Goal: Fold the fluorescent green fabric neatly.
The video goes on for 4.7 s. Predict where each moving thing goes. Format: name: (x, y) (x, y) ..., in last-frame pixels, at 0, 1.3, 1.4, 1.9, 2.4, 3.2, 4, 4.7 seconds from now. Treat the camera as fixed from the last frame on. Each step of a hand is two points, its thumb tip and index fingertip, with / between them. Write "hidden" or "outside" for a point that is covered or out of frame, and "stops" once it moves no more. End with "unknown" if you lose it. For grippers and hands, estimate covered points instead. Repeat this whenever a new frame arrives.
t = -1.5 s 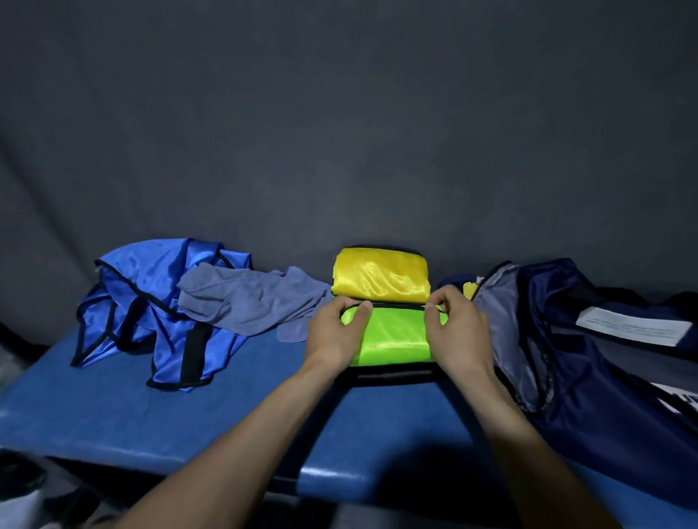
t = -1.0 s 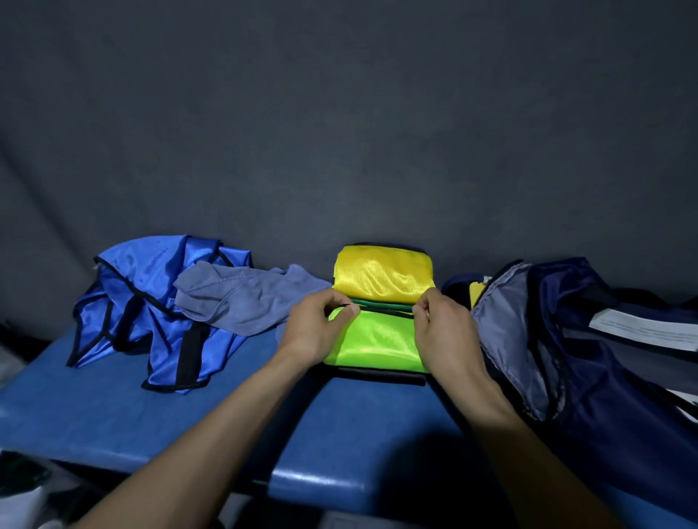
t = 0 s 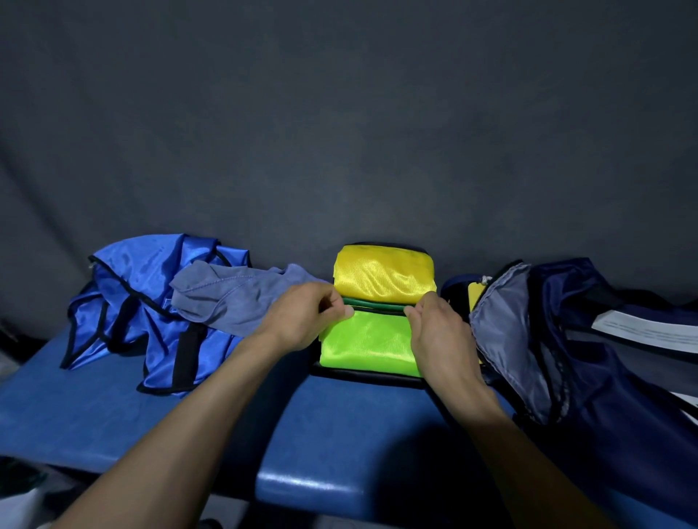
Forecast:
left hand: (350, 309)/(332, 317) (337, 305)/(340, 306) (341, 310)/(341, 313) (341, 302)/(337, 306) (341, 297)/(333, 309) (331, 297)/(324, 311) (334, 297)/(325, 309) (328, 299)/(320, 307)
right hand: (409, 303)/(422, 315) (411, 302)/(423, 308) (410, 301)/(423, 307) (410, 297)/(422, 305) (413, 305)/(425, 310) (410, 305)/(430, 339) (407, 335)/(415, 327) (412, 306)/(424, 301)

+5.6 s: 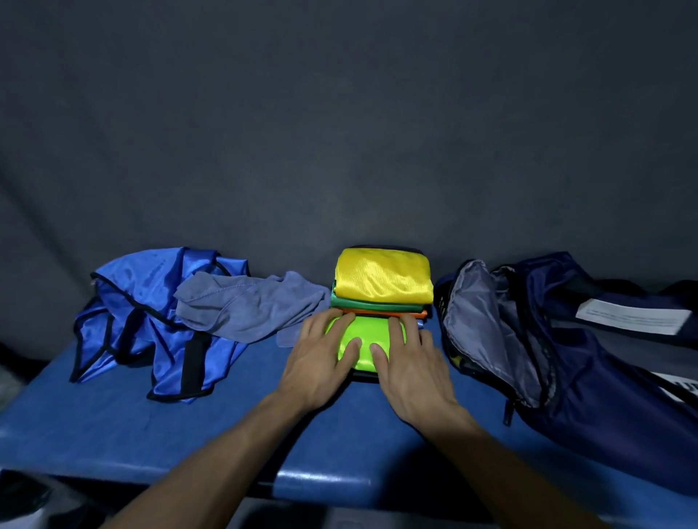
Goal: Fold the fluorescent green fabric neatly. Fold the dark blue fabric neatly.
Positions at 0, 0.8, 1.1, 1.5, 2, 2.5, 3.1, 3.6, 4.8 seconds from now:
fluorescent green fabric: (369, 341) (379, 341) (378, 344) (375, 343) (365, 350) (389, 352) stops
dark blue satin fabric with black trim: (157, 319) (157, 319) (157, 319) (157, 319) (157, 319) (161, 322) (20, 320) (78, 428) (147, 517)
left hand: (357, 338)/(351, 315) (370, 338)/(373, 319) (363, 347)/(365, 326) (355, 350)/(363, 318) (316, 346)/(329, 323) (172, 339)/(171, 307) outside outside/(50, 246) outside/(39, 366)
right hand: (375, 345)/(395, 331) (380, 337)/(405, 332) (381, 356)/(402, 310) (374, 352)/(391, 321) (360, 358)/(367, 321) (233, 360)/(227, 320) (213, 328)/(219, 303) (203, 412)/(197, 402) (235, 459)/(227, 348)

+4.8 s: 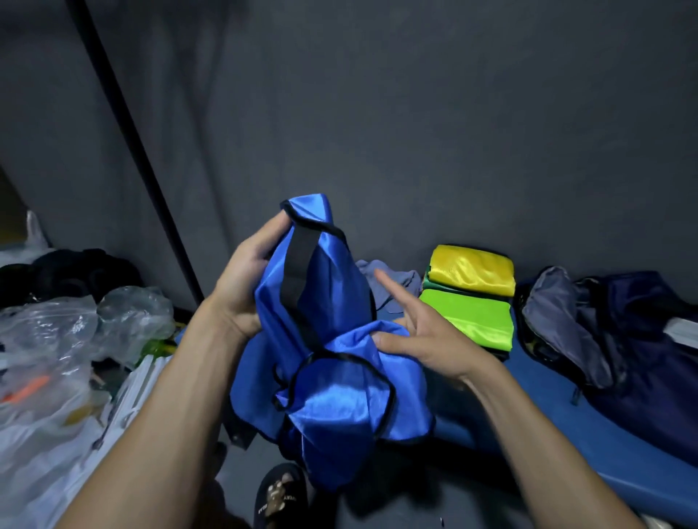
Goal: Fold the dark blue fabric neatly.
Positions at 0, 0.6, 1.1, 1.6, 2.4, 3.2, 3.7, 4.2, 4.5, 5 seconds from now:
dark blue satin fabric with black trim: (333, 349) (383, 380) (404, 383) (377, 373) (363, 378) (372, 395) (381, 400) (390, 411) (386, 392) (383, 397)
left hand: (296, 213)/(330, 237) (291, 277)/(307, 276) (394, 290)/(386, 308) (359, 271)/(385, 265) (365, 253)/(344, 280) (371, 298)/(386, 266) (385, 292)/(392, 276) (392, 312)/(388, 306) (347, 278)/(348, 282) (344, 309)/(330, 322)
right hand: (374, 341)/(374, 276) (428, 287)/(420, 278) (388, 314)/(382, 314) (399, 281)/(392, 284) (360, 325)/(372, 264) (370, 320)/(373, 316) (376, 318)/(407, 333) (382, 295)/(425, 316) (391, 316)/(435, 332) (422, 290)/(445, 314)

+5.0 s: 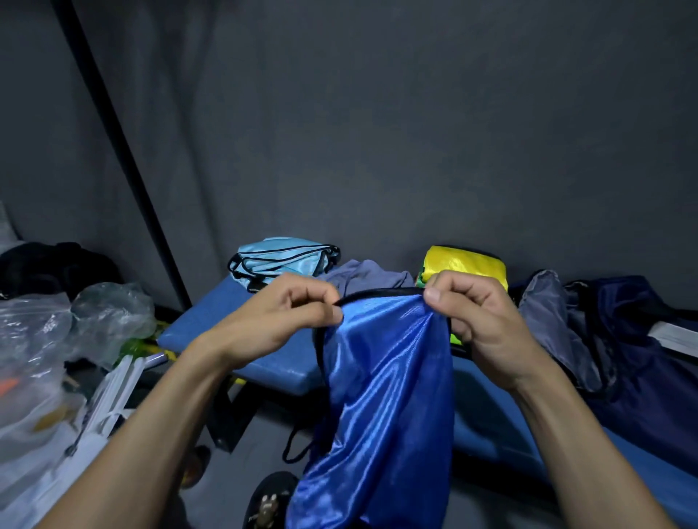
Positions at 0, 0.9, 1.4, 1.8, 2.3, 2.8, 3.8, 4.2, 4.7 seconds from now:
dark blue satin fabric with black trim: (384, 409) (347, 402) (360, 398) (359, 398) (417, 406) (394, 414) (380, 445) (369, 444) (394, 428)
left hand: (344, 315)/(328, 329) (260, 250)/(259, 269) (246, 254)/(247, 276) (246, 265)/(252, 268) (263, 309)/(271, 295) (271, 303)/(267, 305) (384, 321)/(382, 323) (381, 324)/(387, 327) (352, 300)/(359, 294)
right hand: (425, 296)/(448, 321) (425, 396)/(478, 395) (486, 353)/(488, 344) (481, 358)/(512, 354) (549, 291)/(545, 272) (519, 319)/(515, 311) (395, 322)/(399, 326) (384, 327)/(394, 315) (430, 326)/(419, 302)

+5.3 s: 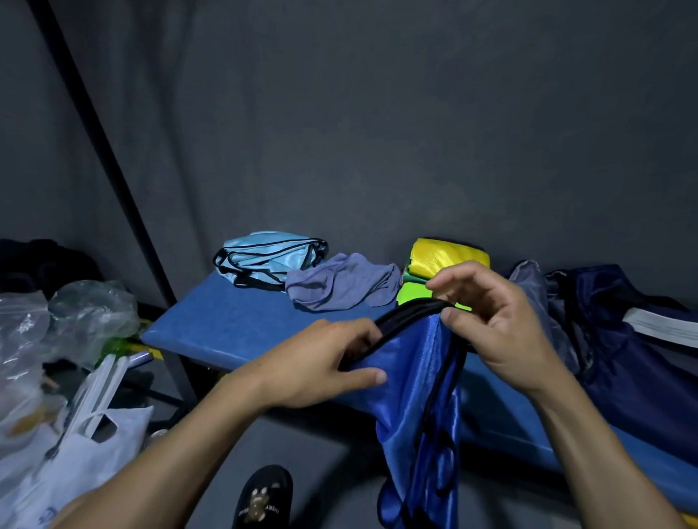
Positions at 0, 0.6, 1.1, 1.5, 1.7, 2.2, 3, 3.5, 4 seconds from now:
dark blue satin fabric with black trim: (417, 404) (354, 378) (389, 350) (387, 361) (361, 357) (436, 300) (292, 304) (304, 300) (323, 302)
left hand: (388, 375)/(370, 359) (416, 292)/(376, 264) (367, 115)/(342, 119) (336, 178)/(322, 185) (325, 127)/(326, 95) (423, 31)/(381, 17) (215, 210)/(218, 212) (266, 251)/(269, 245) (396, 384)/(395, 351)
right hand: (441, 313)/(430, 291) (458, 295)/(450, 268) (489, 180)/(475, 159) (469, 183)/(456, 162) (475, 173)/(465, 154) (621, 66)/(616, 26) (269, 224)/(272, 205) (279, 229)/(272, 216) (482, 357)/(486, 363)

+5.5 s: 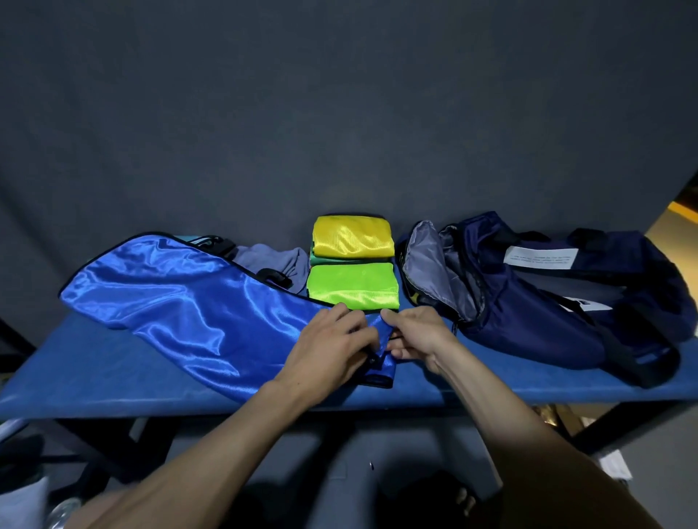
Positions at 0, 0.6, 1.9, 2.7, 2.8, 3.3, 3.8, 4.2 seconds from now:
dark blue satin fabric with black trim: (224, 322) (224, 317) (249, 334) (251, 337) (243, 338) (184, 316) (196, 316) (194, 315)
left hand: (368, 348)/(371, 347) (387, 379)/(378, 358) (302, 330)/(301, 304) (297, 334)/(297, 312) (283, 326)/(293, 308) (148, 269)/(166, 268) (146, 274)/(158, 289) (167, 314)/(151, 308)
right hand: (378, 313)/(386, 323) (392, 355)/(400, 323) (402, 320)/(405, 339) (394, 307)/(405, 304) (368, 294)/(374, 286) (145, 217)/(144, 225) (144, 249)/(147, 260) (140, 252)/(120, 246)

